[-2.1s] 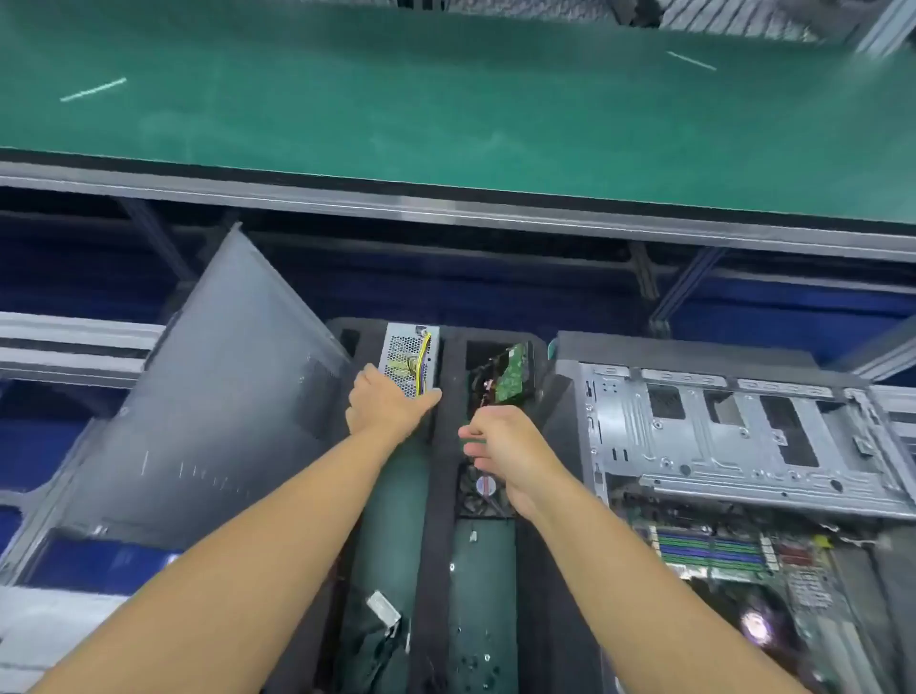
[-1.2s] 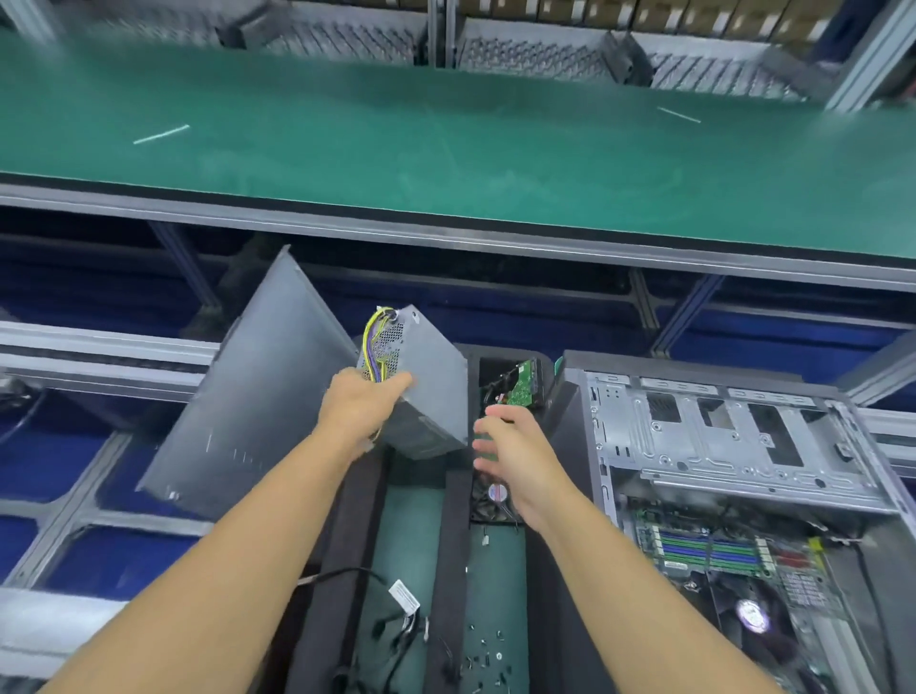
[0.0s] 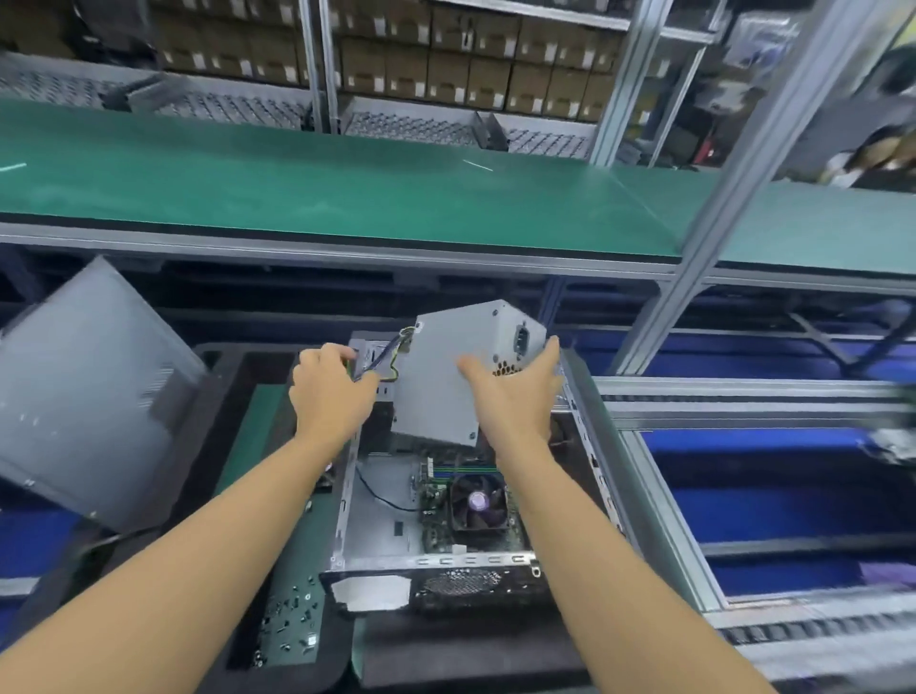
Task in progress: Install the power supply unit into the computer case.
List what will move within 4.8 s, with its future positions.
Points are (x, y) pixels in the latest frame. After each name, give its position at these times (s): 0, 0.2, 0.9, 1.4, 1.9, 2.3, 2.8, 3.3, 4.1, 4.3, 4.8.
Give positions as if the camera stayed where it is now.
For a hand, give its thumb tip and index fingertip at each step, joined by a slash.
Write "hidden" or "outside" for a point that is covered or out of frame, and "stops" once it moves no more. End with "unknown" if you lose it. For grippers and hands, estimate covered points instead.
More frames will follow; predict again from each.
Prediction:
grey power supply unit: (461, 372) (455, 367) (445, 385) (373, 424) (389, 402) (432, 415) (487, 387) (505, 390) (466, 446) (442, 455) (423, 474)
thin black case cable: (384, 499) (384, 499) (384, 499) (384, 499) (384, 499) (384, 499) hidden hidden (408, 397) (409, 389) (404, 396)
left hand: (370, 374)/(356, 363) (402, 355)/(400, 389) (405, 349)/(400, 365) (415, 346)/(370, 353) (440, 349)/(387, 360) (400, 341)/(402, 353) (409, 518)/(406, 502) (404, 446)/(401, 444) (400, 394)/(395, 399) (402, 397)/(395, 396) (401, 394)/(404, 394)
right hand: (460, 356)/(552, 335) (436, 358)/(530, 327) (469, 380)/(451, 392) (386, 399)/(425, 345) (341, 438)/(445, 351) (444, 409)/(457, 369) (492, 390)/(535, 326) (513, 388)/(559, 333) (491, 423)/(503, 375) (461, 447)/(484, 388) (431, 486)/(464, 410)

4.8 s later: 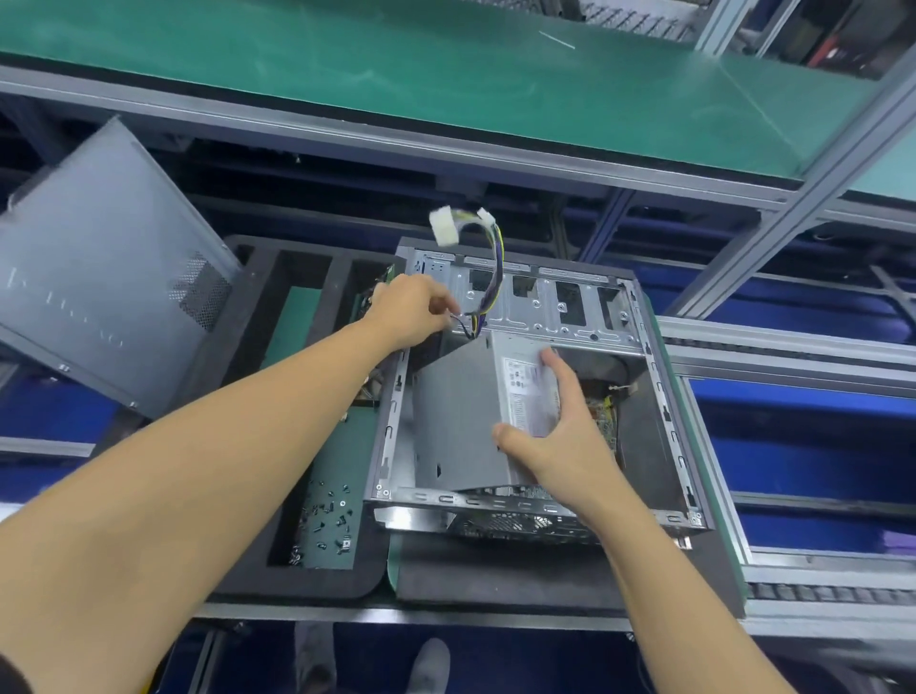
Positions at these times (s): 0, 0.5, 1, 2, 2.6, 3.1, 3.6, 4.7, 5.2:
grey power supply unit: (484, 412) (450, 410) (438, 399) (460, 412) (454, 410) (447, 405) (444, 405) (428, 405) (432, 431)
left hand: (454, 316)/(457, 316) (430, 334)/(447, 343) (446, 334)/(454, 343) (442, 476)/(502, 352) (443, 466)/(500, 358) (437, 475)/(463, 345) (455, 419)/(454, 328) (414, 372)/(418, 350) (442, 383)/(447, 340)
right hand: (496, 429)/(535, 344) (428, 415)/(484, 352) (401, 412)/(473, 355) (455, 469)/(458, 364) (452, 471)/(455, 377) (443, 427)/(479, 353) (425, 420)/(471, 357) (401, 403)/(436, 362) (411, 420)/(447, 370)

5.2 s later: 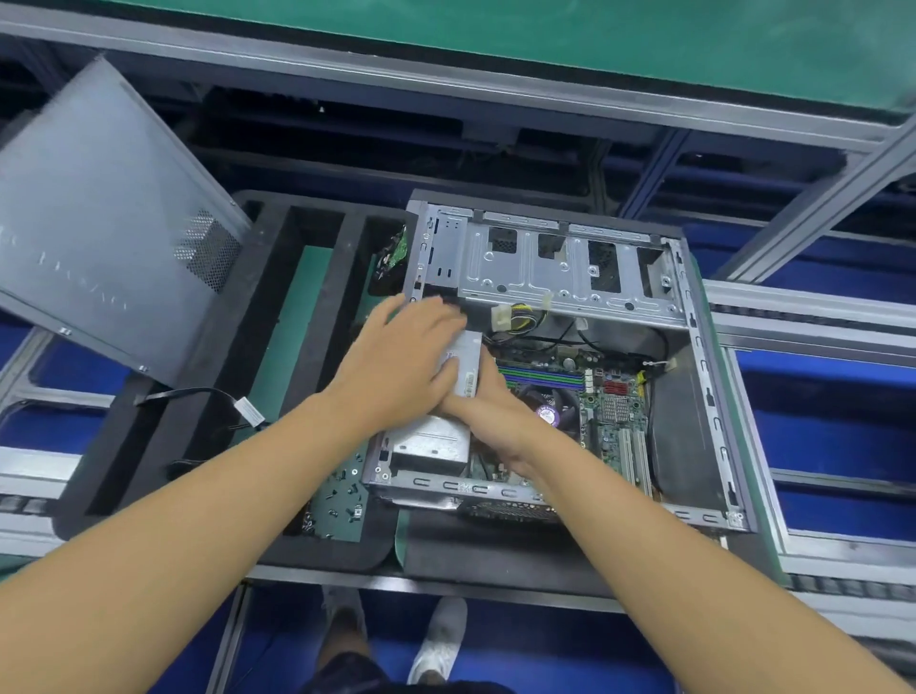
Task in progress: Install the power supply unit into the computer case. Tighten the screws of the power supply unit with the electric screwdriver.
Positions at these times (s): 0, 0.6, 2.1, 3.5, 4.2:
grey power supply unit: (441, 408) (436, 426) (406, 408) hidden (431, 413)
left hand: (452, 356)/(459, 307) (486, 433)/(480, 352) (384, 422)/(381, 360) outside outside
right hand: (416, 396)/(461, 340) (439, 365)/(447, 349) (393, 382)/(404, 342) outside outside/(18, 526)

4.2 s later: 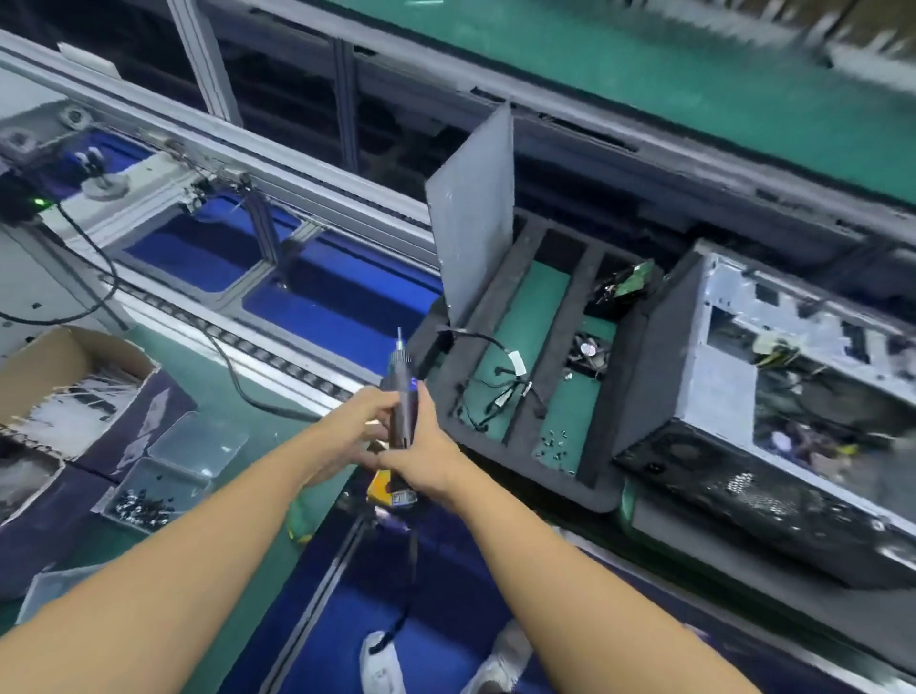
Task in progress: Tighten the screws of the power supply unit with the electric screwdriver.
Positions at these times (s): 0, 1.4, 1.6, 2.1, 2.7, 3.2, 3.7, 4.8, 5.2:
grey power supply unit: (723, 398) (723, 398) (723, 398) (723, 398) (723, 398) (723, 398) (723, 398) (709, 421) (709, 419)
black electric screwdriver: (401, 415) (669, 407) (665, 408) (668, 407) (622, 428) (614, 460) (728, 508) outside outside
small screw: hidden hidden hidden (609, 354) (565, 348) (555, 362) (657, 384) (791, 496) (791, 483)
left hand: (410, 403)/(407, 414) (575, 412)/(573, 415) (578, 418)/(578, 421) (594, 356)/(602, 352) (560, 345)/(568, 339) (553, 361)/(558, 363) (665, 376)/(668, 385) (759, 413)/(753, 366) (759, 409)/(754, 367)
right hand: (368, 459)/(416, 377) (597, 460)/(636, 408) (596, 461)/(631, 408) (593, 448)/(632, 397) (564, 462)/(592, 396) (558, 485)/(582, 415) (621, 514)/(678, 443) (721, 628)/(804, 579) (722, 612)/(808, 567)

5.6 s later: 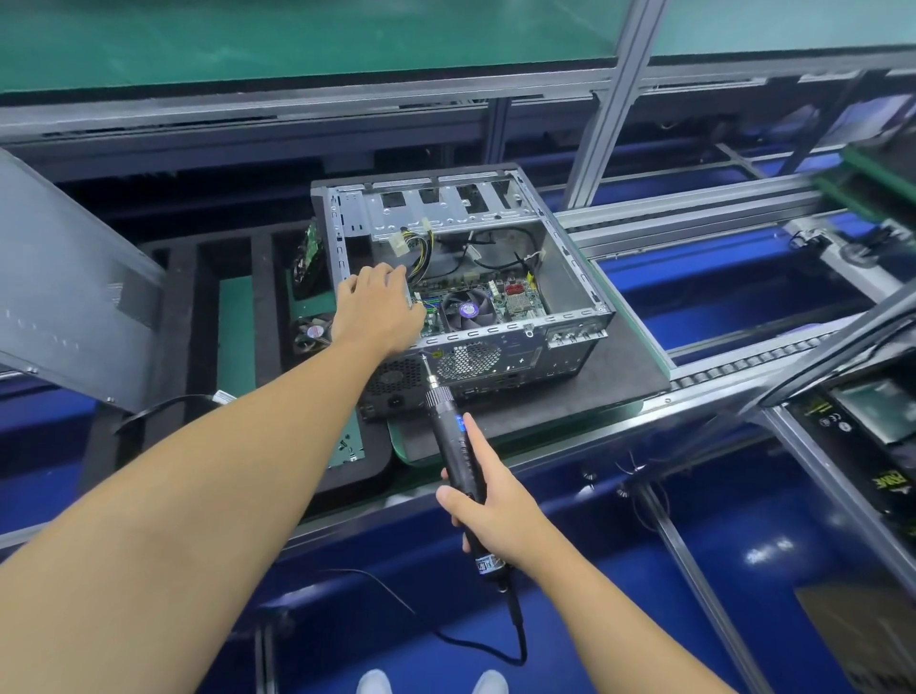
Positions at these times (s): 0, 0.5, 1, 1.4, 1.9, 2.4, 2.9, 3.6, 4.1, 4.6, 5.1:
grey power supply unit: (386, 336) (386, 339) (386, 338) (386, 337) (386, 337) (385, 338) (382, 312) stops
black electric screwdriver: (459, 467) (454, 468) (463, 464) (454, 463) (451, 461) (451, 462) (460, 485) (445, 495) (388, 492) (348, 455) (375, 441)
left hand: (412, 302)/(398, 269) (413, 302)/(399, 270) (415, 303)/(398, 267) (415, 303)/(398, 270) (415, 302)/(399, 271) (425, 313)/(420, 281) (418, 358)/(434, 343) (418, 363)/(435, 342) (296, 322)/(312, 316) (306, 415)/(317, 423) (323, 413)/(336, 417)
right hand: (436, 486)/(467, 404) (426, 488)/(459, 403) (441, 487)/(463, 404) (429, 482)/(460, 400) (423, 480)/(454, 401) (421, 474)/(452, 406) (434, 501)/(455, 429) (419, 514)/(437, 433) (364, 517)/(377, 433) (338, 486)/(337, 400) (368, 470)/(366, 388)

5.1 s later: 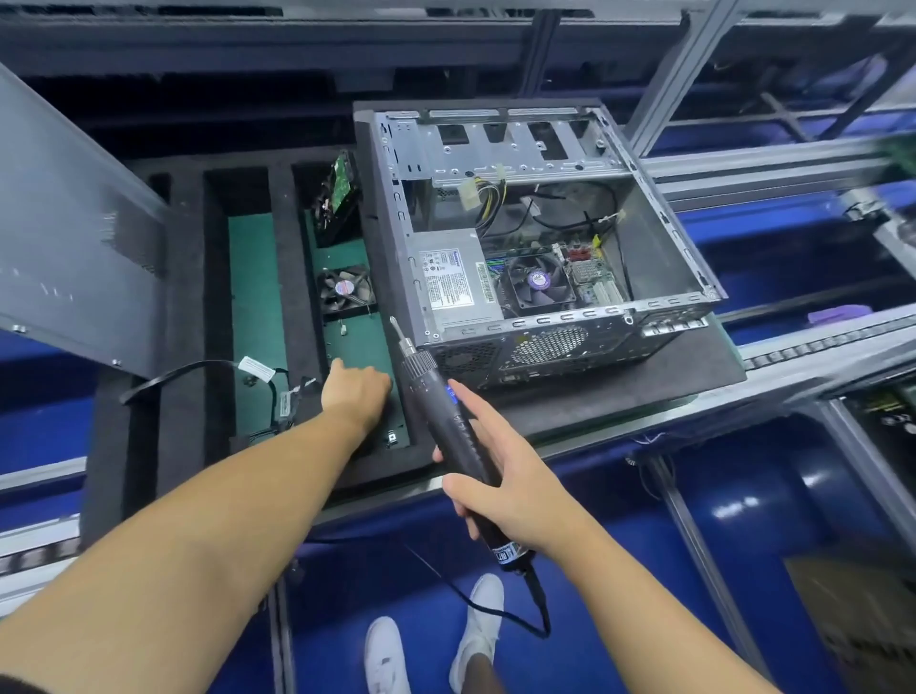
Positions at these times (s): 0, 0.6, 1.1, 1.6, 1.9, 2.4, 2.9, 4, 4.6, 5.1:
grey power supply unit: (454, 282) (454, 282) (454, 282) (454, 282) (454, 282) (454, 282) (454, 282) (459, 295) (441, 288) (442, 300)
black electric screwdriver: (458, 446) (470, 458) (471, 458) (459, 464) (437, 492) (397, 520) (401, 520) (576, 514) (544, 517) (531, 513)
small screw: hidden hidden hidden hidden hidden (337, 352) (323, 357) (545, 388) (509, 405) (495, 405)
left hand: (361, 386)/(374, 390) (356, 380)/(365, 377) (361, 368)/(366, 372) (360, 340)/(369, 342) (355, 353)/(370, 355) (332, 351)/(351, 341) (320, 352)/(341, 349) (541, 306)/(462, 236) (486, 265)/(454, 229) (491, 272)/(458, 231)
right hand: (448, 479)/(446, 382) (463, 491)/(457, 393) (463, 490)/(456, 391) (446, 504)/(449, 397) (416, 531)/(425, 418) (382, 559)/(380, 438) (374, 557)/(376, 431) (564, 540)/(576, 451) (532, 539)/(540, 454) (518, 532)/(526, 451)

